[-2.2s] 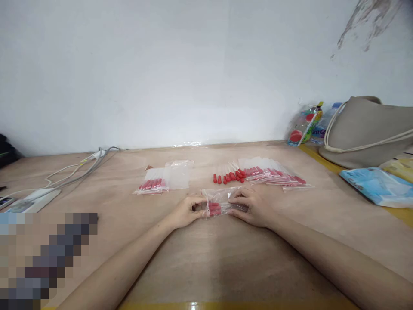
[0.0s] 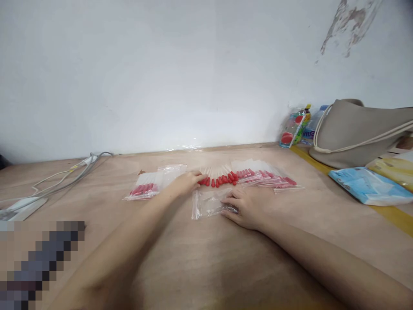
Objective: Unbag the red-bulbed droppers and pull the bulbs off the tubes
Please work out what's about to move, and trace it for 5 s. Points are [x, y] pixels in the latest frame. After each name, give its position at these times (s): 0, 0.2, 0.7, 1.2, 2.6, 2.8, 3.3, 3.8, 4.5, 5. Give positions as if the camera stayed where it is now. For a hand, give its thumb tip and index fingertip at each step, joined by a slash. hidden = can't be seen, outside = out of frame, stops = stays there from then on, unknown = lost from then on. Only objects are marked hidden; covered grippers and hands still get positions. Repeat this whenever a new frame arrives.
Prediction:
clear zip bag: [211, 204] [212, 208] [212, 211] [197, 222] hidden [165, 180] stops
clear zip bag: [145, 185] [145, 185] [145, 185] [145, 185] [169, 176] [210, 218] [217, 208] [216, 215] stops
left hand: [200, 183]/[208, 177] [198, 188]/[202, 182] [206, 224]/[209, 202] [187, 211]/[187, 208] [158, 168]/[153, 170] [208, 203]/[201, 203] [208, 209]/[201, 196] [211, 214]/[206, 210] [207, 208]/[205, 213] [200, 207]/[201, 206]
right hand: [223, 213]/[221, 204] [224, 218]/[221, 204] [226, 220]/[216, 202] [228, 208]/[221, 202] [230, 205]/[227, 186] [228, 228]/[220, 196] [226, 216]/[221, 205] [216, 205]/[208, 207] [211, 206]/[206, 210] [214, 203]/[205, 201]

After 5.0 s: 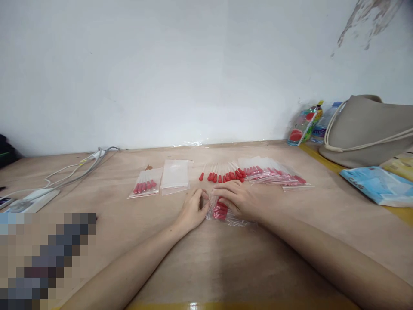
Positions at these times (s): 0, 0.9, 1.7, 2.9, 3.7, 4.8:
bunch of red-bulbed droppers: hidden [219, 206] [218, 206] [181, 167] [202, 177] [202, 177]
bunch of red-bulbed droppers: hidden hidden hidden [219, 203] [219, 203] [190, 185]
left hand: [208, 202]/[208, 201] [218, 215]/[222, 202] [212, 213]/[220, 205] [180, 169]/[184, 165] [193, 179]/[195, 174] [193, 189]/[190, 183]
right hand: [222, 198]/[213, 195] [234, 211]/[231, 198] stops

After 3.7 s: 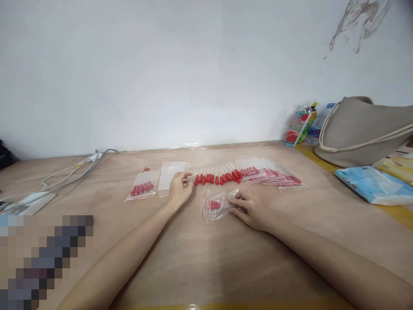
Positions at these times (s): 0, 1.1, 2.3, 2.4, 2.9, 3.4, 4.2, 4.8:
clear zip bag: [219, 206] [217, 206] [221, 210] [219, 211] [215, 222] [169, 174] [167, 177] [167, 177]
clear zip bag: [143, 185] [143, 185] [143, 185] [143, 185] [143, 185] [143, 185] [120, 160] [226, 209]
bunch of red-bulbed droppers: [216, 205] [187, 187] [205, 177] [205, 177] hidden hidden hidden hidden
left hand: [190, 181]/[192, 176] [190, 191]/[186, 185] [213, 214]/[220, 198] [211, 220]/[216, 199] [208, 215]/[205, 197] [163, 177]/[158, 176] [120, 164]/[112, 161] [217, 200]/[209, 189]
right hand: [232, 210]/[228, 202] [232, 213]/[227, 203] [231, 216]/[225, 202] [231, 219]/[225, 199] [235, 229]/[222, 206] [236, 218]/[225, 204] [235, 216]/[227, 201] [233, 214]/[226, 200]

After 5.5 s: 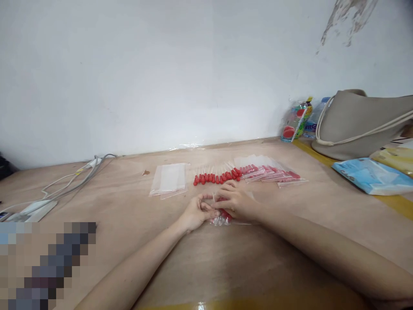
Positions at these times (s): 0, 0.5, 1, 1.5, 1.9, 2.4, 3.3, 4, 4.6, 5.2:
clear zip bag: [225, 214] [225, 215] [226, 212] [230, 208] [230, 205] [230, 203] [231, 206] [229, 207] [226, 207] [226, 205]
bunch of red-bulbed droppers: hidden hidden hidden hidden hidden hidden [220, 207] [212, 204] [158, 171] [190, 182]
left hand: [223, 213]/[214, 198] [221, 207]/[220, 202] [209, 205]/[209, 200] [214, 207]/[219, 207] [224, 215]/[222, 207] [221, 211]/[228, 204] [218, 212]/[222, 210] [216, 210]/[216, 202] [160, 172]/[161, 170] [191, 184]/[194, 178]
right hand: [217, 205]/[211, 209] [221, 203]/[217, 207] [223, 202]/[220, 205] [242, 212]/[242, 206] [240, 206]/[242, 203] [240, 206]/[240, 202] [241, 210]/[235, 199] stops

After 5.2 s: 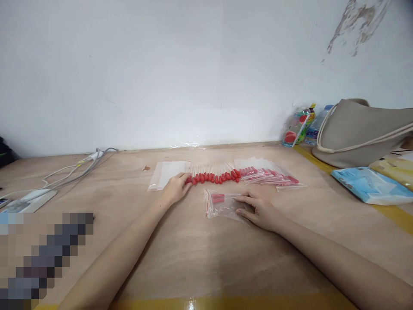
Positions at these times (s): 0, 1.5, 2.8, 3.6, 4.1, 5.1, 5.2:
clear zip bag: [223, 205] [223, 204] [222, 204] [217, 222] [163, 170] [155, 177] [155, 177]
bunch of red-bulbed droppers: [218, 198] [214, 199] [214, 175] stops
left hand: [190, 182]/[193, 177] [214, 205]/[215, 200] [215, 178]/[222, 177] [215, 214]/[213, 201] [159, 174]/[153, 158] [185, 189]/[184, 179] [192, 194]/[193, 183]
right hand: [239, 210]/[233, 199] [239, 210]/[233, 197] [240, 211]/[233, 199] [238, 222]/[227, 204] [254, 176]/[251, 171] [258, 169]/[262, 172] [260, 168]/[262, 172]

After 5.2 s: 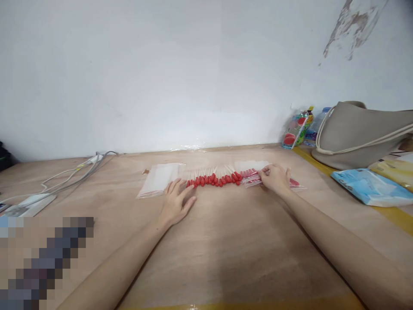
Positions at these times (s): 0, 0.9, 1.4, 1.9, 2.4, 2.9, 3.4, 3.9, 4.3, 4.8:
clear zip bag: [251, 175] [214, 223] [214, 214] [209, 220] [209, 222] [210, 216] [210, 215] [209, 216] [212, 215] [211, 213]
bunch of red-bulbed droppers: hidden hidden hidden hidden hidden hidden hidden [213, 209] [218, 205] [249, 164]
left hand: [192, 197]/[193, 186] [217, 240]/[225, 218] [215, 216]/[218, 205] [219, 210]/[221, 210] [216, 211]/[217, 212] [210, 209]/[216, 197] [208, 225]/[210, 203] stops
right hand: [260, 170]/[262, 174] [219, 203]/[223, 201] [223, 213]/[227, 198] [219, 214]/[223, 199] [218, 212]/[221, 215] [222, 209]/[224, 205] [219, 224]/[217, 211] [217, 215]/[212, 208] [216, 208]/[215, 208] [248, 166]/[247, 163]

